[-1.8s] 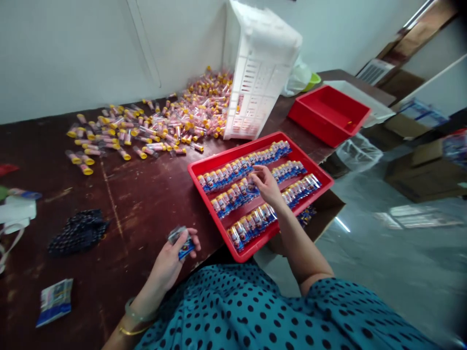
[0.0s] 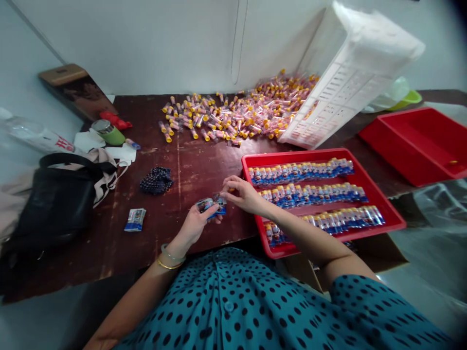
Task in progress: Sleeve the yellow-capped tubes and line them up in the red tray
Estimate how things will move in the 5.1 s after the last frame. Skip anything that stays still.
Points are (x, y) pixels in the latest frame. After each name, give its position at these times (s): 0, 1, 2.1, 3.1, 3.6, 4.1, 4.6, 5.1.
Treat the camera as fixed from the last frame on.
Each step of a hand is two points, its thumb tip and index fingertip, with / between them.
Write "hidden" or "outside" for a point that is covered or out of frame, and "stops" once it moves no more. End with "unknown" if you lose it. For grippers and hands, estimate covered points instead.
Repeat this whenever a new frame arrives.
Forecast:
stack of blue printed sleeves: (209, 207) (217, 210) (231, 212) (225, 212) (199, 207) (192, 200) (205, 207) (209, 209)
yellow-capped tube: (222, 193) (244, 185) (242, 211) (304, 172) hidden hidden hidden hidden
yellow-capped tube: hidden hidden hidden hidden (244, 145) (215, 168) (218, 195) (224, 197)
left hand: (221, 207)/(220, 206) (232, 218)/(224, 215) (245, 212)/(244, 212) (234, 207)/(236, 211) (207, 199)/(211, 201) (204, 194)/(204, 197) (219, 206)/(217, 208) (224, 209)/(219, 213)
right hand: (221, 195)/(225, 197) (249, 179)/(246, 176) (243, 211)/(243, 208) (299, 170)/(300, 163) (245, 148)/(246, 147) (218, 161)/(219, 160) (218, 198)/(219, 200) (228, 196)/(224, 198)

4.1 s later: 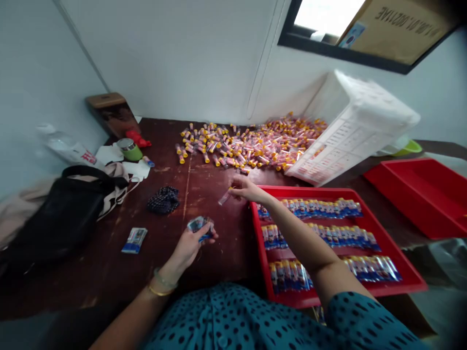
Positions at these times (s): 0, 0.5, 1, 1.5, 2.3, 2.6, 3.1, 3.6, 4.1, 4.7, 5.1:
stack of blue printed sleeves: (200, 228) (212, 237) (216, 241) (217, 239) (234, 246) (238, 247) (240, 246) (231, 242) (212, 231) (214, 235) (216, 240)
yellow-capped tube: (225, 196) (227, 227) (233, 230) (245, 227) (246, 248) (249, 249) (283, 232) (320, 213) hidden hidden hidden
yellow-capped tube: hidden hidden hidden hidden (248, 170) (248, 170) (248, 170) (248, 170) (244, 168) (228, 227) (249, 218)
left hand: (213, 224)/(212, 226) (226, 239)/(223, 239) (231, 243)/(225, 246) (235, 246)/(228, 247) (247, 250)/(247, 247) (251, 252)/(251, 248) (253, 245)/(253, 242) (241, 239)/(240, 239) (222, 226)/(222, 226) (228, 236)/(225, 237) (233, 245)/(225, 245)
right hand: (229, 190)/(231, 189) (226, 230)/(227, 232) (237, 230)/(233, 231) (255, 215)/(252, 212) (247, 251)/(247, 240) (251, 249)/(250, 243) (294, 224)/(289, 224) (316, 208)/(315, 205) (242, 171)/(243, 167) (227, 233)/(228, 235) (259, 214)/(255, 210)

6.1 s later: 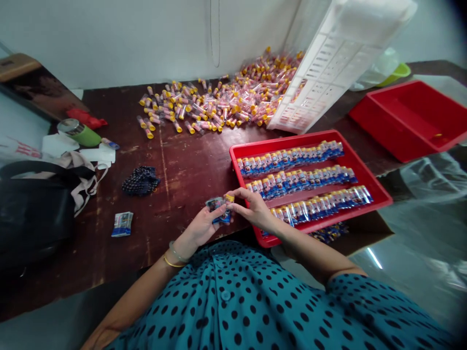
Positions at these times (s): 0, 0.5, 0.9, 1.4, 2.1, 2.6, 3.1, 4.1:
stack of blue printed sleeves: (216, 206) (217, 207) (219, 203) (213, 202) (186, 202) (171, 201) (191, 205) (200, 208)
yellow-capped tube: (228, 205) (228, 207) (231, 203) (313, 163) hidden hidden hidden hidden
yellow-capped tube: hidden hidden hidden hidden (211, 117) (204, 148) (217, 194) (221, 191)
yellow-capped tube: hidden hidden hidden hidden hidden hidden (227, 184) (241, 172)
left hand: (228, 207)/(230, 205) (231, 208)/(230, 205) (234, 205)/(231, 199) (226, 200)/(223, 192) (194, 196)/(197, 196) (180, 195)/(182, 196) (203, 201)/(201, 200) (217, 213)/(211, 212)
right hand: (228, 205)/(227, 198) (230, 204)/(231, 204) (235, 203)/(237, 186) (304, 163)/(310, 151) (212, 123)/(210, 118) (209, 153)/(206, 147) (221, 188)/(220, 189) (227, 180)/(226, 177)

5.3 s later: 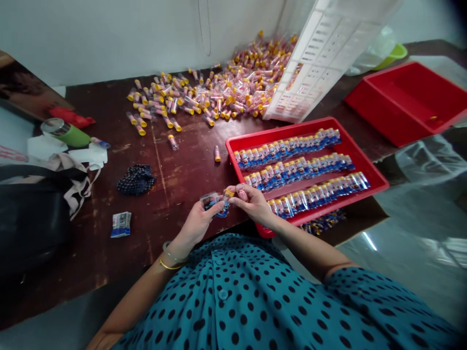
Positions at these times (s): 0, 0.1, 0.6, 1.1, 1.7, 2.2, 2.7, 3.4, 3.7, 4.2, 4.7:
stack of blue printed sleeves: (212, 202) (213, 202) (218, 196) (235, 198) (224, 191) (225, 192) (224, 191) (230, 191) (227, 192) (213, 192) (206, 195)
yellow-capped tube: (228, 199) (228, 199) (232, 195) (250, 191) (239, 191) (240, 192) (240, 189) (313, 162) hidden hidden hidden
yellow-capped tube: (243, 194) (244, 194) (249, 189) (263, 184) (255, 208) (255, 209) (260, 202) (322, 168) (308, 162) (236, 181) (243, 175)
left hand: (226, 203)/(224, 197) (227, 202)/(226, 196) (232, 198)/(230, 192) (250, 200)/(250, 196) (241, 193)/(239, 189) (241, 193)/(238, 190) (240, 193)/(239, 190) (242, 187)/(242, 188) (237, 187)/(238, 189) (228, 193)/(225, 193) (225, 197)/(220, 198)
right hand: (229, 201)/(233, 198) (230, 200)/(238, 200) (237, 191)/(235, 189) (251, 187)/(246, 176) (249, 209)/(245, 191) (248, 208)/(244, 194) (248, 204)/(248, 187) (317, 164)/(315, 161) (297, 164)/(296, 164) (229, 186)/(234, 189) (248, 173)/(246, 171)

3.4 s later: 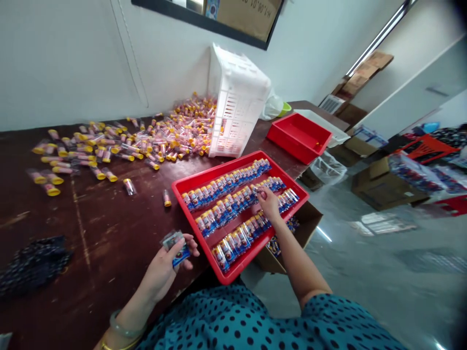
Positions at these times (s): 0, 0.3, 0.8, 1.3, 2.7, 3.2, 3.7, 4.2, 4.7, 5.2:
stack of blue printed sleeves: (177, 248) (173, 250) (155, 257) (147, 263) (166, 260) (167, 261) (165, 260) (150, 267) (92, 290) (126, 279)
yellow-capped tube: (262, 196) (249, 196) (183, 234) (187, 227) (184, 252) (183, 253) (262, 184) hidden hidden hidden
yellow-capped tube: (166, 198) (166, 198) (166, 198) (166, 198) (166, 198) (166, 198) (166, 198) (166, 198) (143, 233) (149, 253)
left hand: (189, 240)/(192, 239) (183, 242)/(187, 241) (174, 253)/(173, 252) (171, 257)/(166, 260) (183, 257)/(185, 249) (188, 255)/(185, 249) (177, 250)/(180, 244) (165, 258)/(167, 256) (119, 271)/(116, 274) (146, 269)/(147, 271)
right hand: (258, 194)/(256, 191) (241, 200)/(241, 199) (174, 243)/(183, 243) (191, 224)/(191, 221) (188, 247)/(190, 247) (187, 253)/(186, 250) (259, 181)/(258, 173) (195, 187)/(191, 185) (140, 234)/(135, 238) (146, 257)/(143, 259)

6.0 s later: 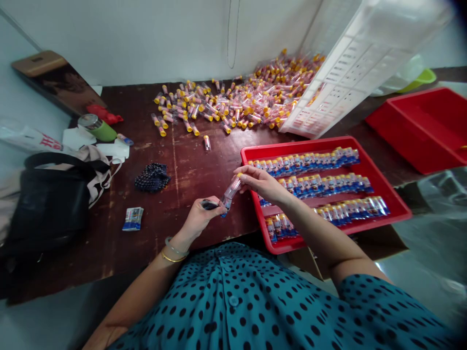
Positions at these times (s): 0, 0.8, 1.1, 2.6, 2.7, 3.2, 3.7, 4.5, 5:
stack of blue printed sleeves: (209, 205) (221, 206) (224, 205) (199, 213) (188, 213) (163, 206) (184, 203) (205, 208) (207, 207)
yellow-capped tube: (233, 187) (234, 206) (237, 206) hidden hidden hidden hidden hidden hidden
yellow-capped tube: (207, 142) (207, 142) (207, 142) (204, 143) (201, 139) (188, 141) (214, 185) (225, 193) (227, 194)
left hand: (229, 209)/(224, 211) (234, 207)/(234, 202) (238, 209)/(237, 203) (205, 202)/(210, 214) (194, 204)/(200, 216) (171, 197)/(176, 199) (199, 197)/(197, 199) (216, 209)/(216, 203) (221, 209)/(219, 206)
right hand: (240, 177)/(235, 175) (235, 209)/(235, 202) (237, 208)/(237, 202) (201, 140)/(205, 136) (195, 137)/(200, 134) (184, 141)/(191, 142) (213, 188)/(216, 189) (219, 199)/(222, 202) (222, 199)/(225, 201)

